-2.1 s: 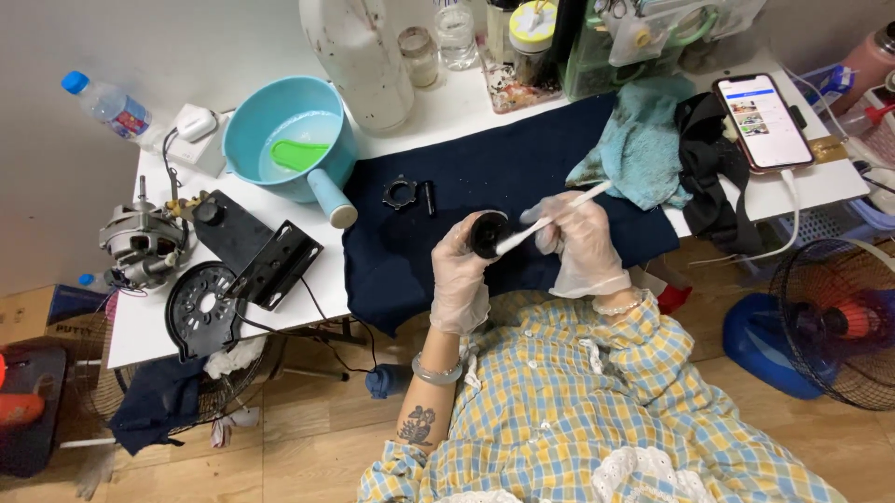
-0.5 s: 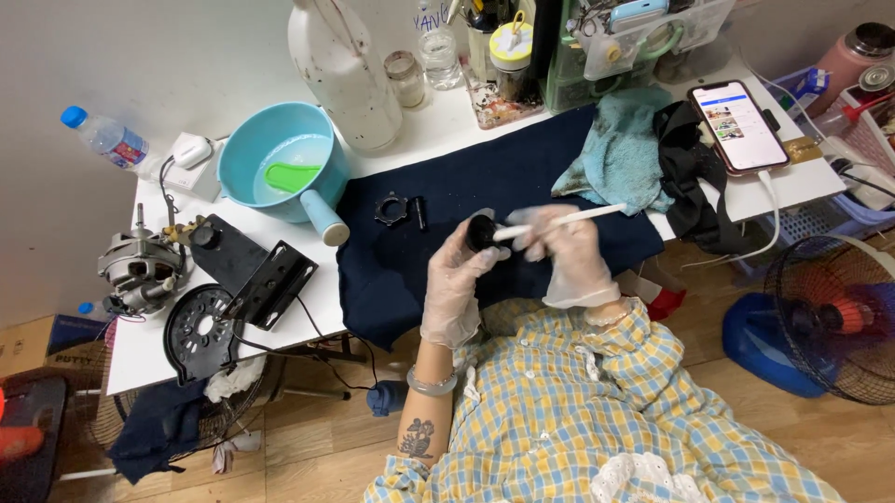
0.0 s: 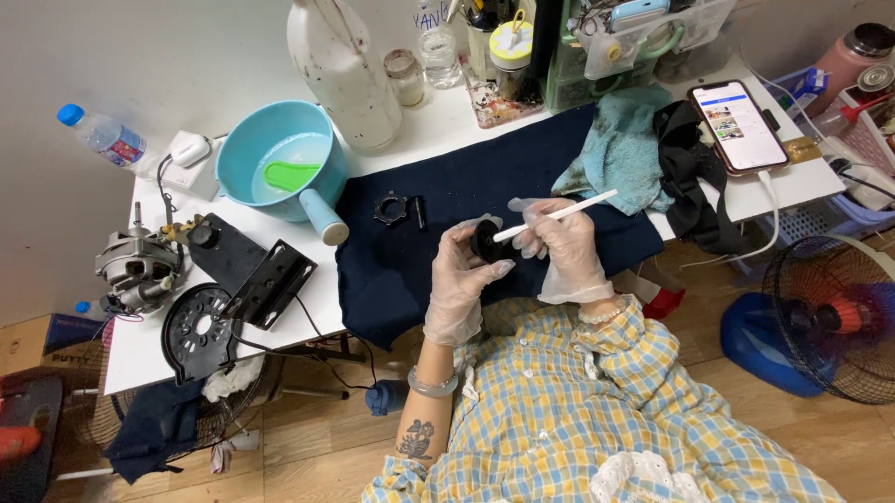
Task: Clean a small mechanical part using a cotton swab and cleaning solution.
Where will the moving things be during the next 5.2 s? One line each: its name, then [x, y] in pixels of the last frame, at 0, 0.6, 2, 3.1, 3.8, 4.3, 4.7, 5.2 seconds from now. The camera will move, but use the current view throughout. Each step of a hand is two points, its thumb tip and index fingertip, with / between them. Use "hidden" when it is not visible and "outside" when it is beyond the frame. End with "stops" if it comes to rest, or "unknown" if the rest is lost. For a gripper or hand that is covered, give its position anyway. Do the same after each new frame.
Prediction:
left hand: [517, 269]/[480, 232] [517, 269]/[483, 233] [517, 264]/[483, 237] [520, 262]/[481, 231] [518, 269]/[482, 237] [516, 262]/[492, 231] [517, 267]/[482, 233] [497, 247]/[486, 237]
right hand: [524, 216]/[530, 208] [516, 230]/[517, 223] [521, 224]/[522, 218] [524, 222]/[528, 216] [514, 234]/[517, 225] [524, 228]/[523, 217] [523, 232]/[523, 218] [519, 231]/[523, 227]

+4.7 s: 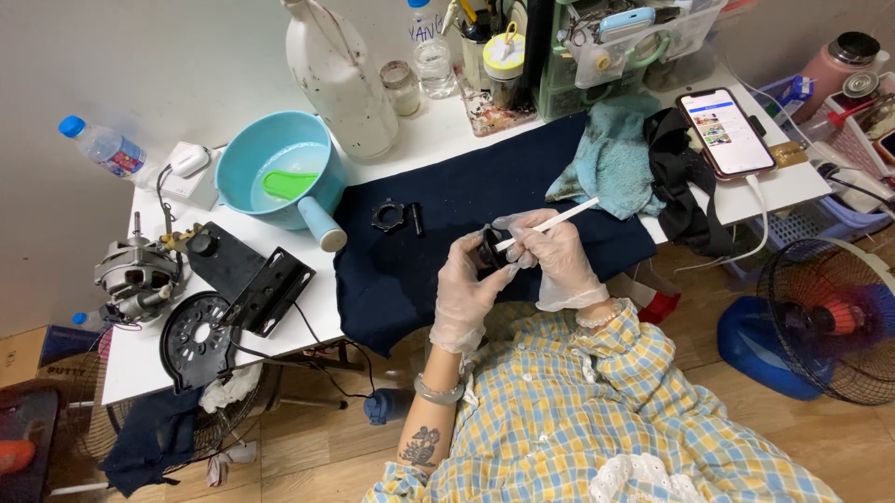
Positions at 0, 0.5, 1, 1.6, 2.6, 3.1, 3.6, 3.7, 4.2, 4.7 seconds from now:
round black plastic cap: [491, 249] [483, 250] [490, 252] [488, 254] [491, 256] [499, 248] [492, 249] [492, 252] [493, 266] [489, 270]
thin white cleaning brush: [547, 224] [554, 234] [548, 225] [554, 241] [547, 247] [554, 230] [552, 240] [552, 242] [548, 248] [551, 264]
left hand: [512, 272]/[478, 239] [492, 252]/[481, 243] [513, 268]/[482, 241] [498, 259]/[490, 243] [484, 248]/[488, 235] [518, 273]/[492, 230] [491, 252]/[484, 233] [489, 250]/[488, 236] [492, 255]/[500, 253] [485, 240]/[494, 263]
right hand: [517, 238]/[518, 225] [514, 236]/[517, 233] [516, 237]/[514, 227] [512, 238]/[515, 232] [507, 247]/[507, 239] [519, 228]/[521, 224] [515, 233]/[518, 229] [513, 239]/[516, 237] [504, 251]/[503, 247] [498, 256]/[497, 255]

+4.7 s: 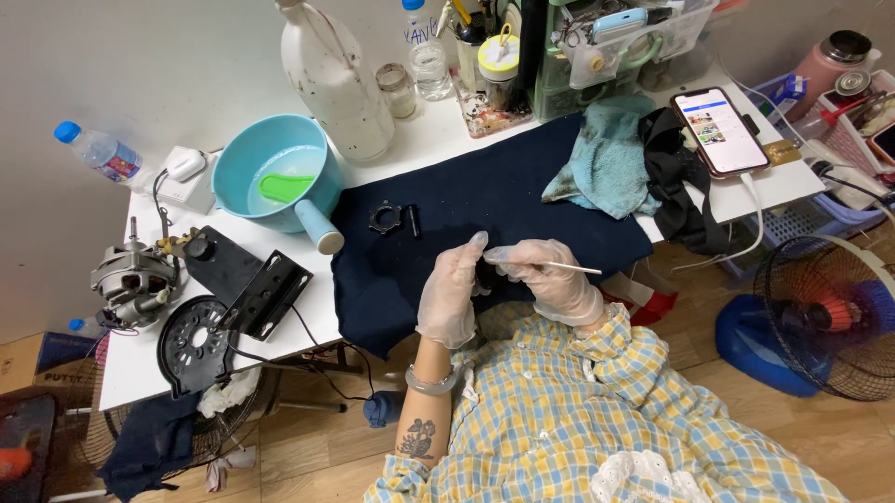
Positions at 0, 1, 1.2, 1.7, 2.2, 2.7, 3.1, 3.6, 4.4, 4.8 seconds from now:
round black plastic cap: [485, 271] [486, 261] [489, 257] [489, 256] [491, 265] [491, 261] [491, 247] [485, 253] stops
thin white cleaning brush: [547, 264] [545, 253] [548, 244] [548, 242] [551, 247] [545, 241] [553, 232] [550, 242] stops
left hand: [481, 241]/[490, 263] [478, 248]/[484, 240] [490, 255]/[488, 239] [488, 252]/[489, 243] [477, 245]/[487, 266] [484, 254]/[492, 247] [511, 268]/[482, 217] [505, 268]/[501, 239] [510, 271]/[501, 247] [514, 278]/[494, 241]
right hand: [494, 257]/[493, 256] [503, 251]/[504, 247] [508, 246]/[508, 238] [507, 243]/[510, 237] [511, 244]/[514, 241] [503, 246]/[503, 240] [514, 232]/[515, 227] [509, 246]/[510, 240] stops

